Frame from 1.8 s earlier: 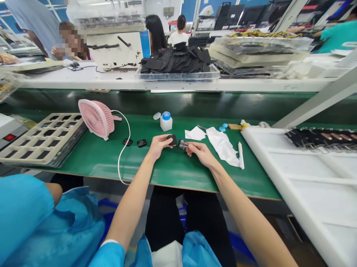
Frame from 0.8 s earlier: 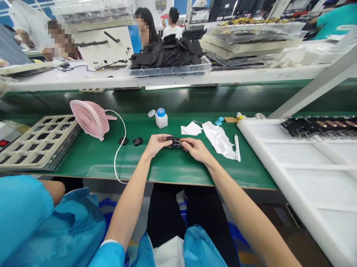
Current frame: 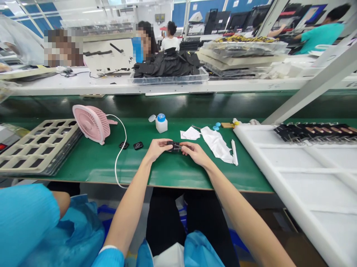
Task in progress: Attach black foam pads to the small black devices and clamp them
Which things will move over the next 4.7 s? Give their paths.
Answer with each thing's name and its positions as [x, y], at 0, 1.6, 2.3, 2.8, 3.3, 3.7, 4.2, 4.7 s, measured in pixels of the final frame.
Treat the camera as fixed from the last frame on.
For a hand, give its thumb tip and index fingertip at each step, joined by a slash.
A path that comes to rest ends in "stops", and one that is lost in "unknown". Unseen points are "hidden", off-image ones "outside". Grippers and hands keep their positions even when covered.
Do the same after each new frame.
small black device with foam pad: [171, 147] [170, 145] [170, 146] [169, 146] [172, 146] [172, 146] [175, 152] [175, 153]
black binder clip: [177, 148] [165, 148] [165, 150] [165, 150] [167, 149] [166, 146] [169, 151] [170, 151]
left hand: [174, 147]/[173, 141] [173, 145]/[172, 139] [173, 147]/[173, 140] [173, 147]/[173, 140] [175, 147]/[176, 140] [175, 148]/[177, 142] [178, 154]/[180, 147] [179, 155]/[181, 149]

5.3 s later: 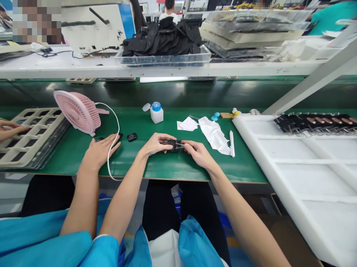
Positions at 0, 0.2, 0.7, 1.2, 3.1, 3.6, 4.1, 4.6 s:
small black device with foam pad: [169, 145] [169, 145] [171, 143] [225, 139] hidden hidden hidden hidden
black binder clip: [163, 142] [163, 142] [164, 142] [221, 133] hidden hidden hidden hidden
black binder clip: [178, 145] [178, 146] [179, 144] [230, 145] hidden hidden hidden hidden
small black device: [132, 136] [132, 136] [132, 136] [132, 136] [139, 141] [145, 135] [159, 134] [156, 133]
left hand: [97, 133]/[115, 134] [102, 134]/[117, 134] [103, 134]/[116, 132] [169, 131]/[172, 126] [139, 138]/[140, 134] [149, 139]/[150, 135] [162, 136]/[160, 134] [161, 134]/[159, 132]
right hand: [184, 144]/[179, 143] [184, 144]/[178, 143] [177, 147]/[175, 140] [230, 141]/[229, 138] unknown

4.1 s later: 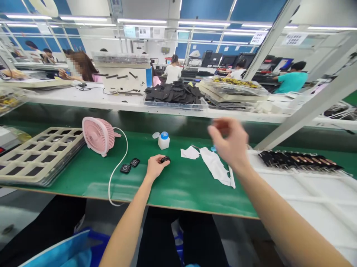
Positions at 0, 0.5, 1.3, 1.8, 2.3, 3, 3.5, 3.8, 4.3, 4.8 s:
black foam pad: hidden [184, 94] [173, 157] [169, 158] stops
left hand: [169, 162]/[167, 160] [168, 160]/[166, 158] [164, 154]/[159, 154] [168, 155]/[167, 154] [168, 155]/[169, 156] [172, 161]/[170, 156] stops

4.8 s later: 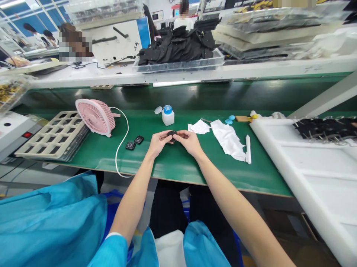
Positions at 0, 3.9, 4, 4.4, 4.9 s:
black binder clip: hidden hidden [205, 162] [182, 138] [179, 139]

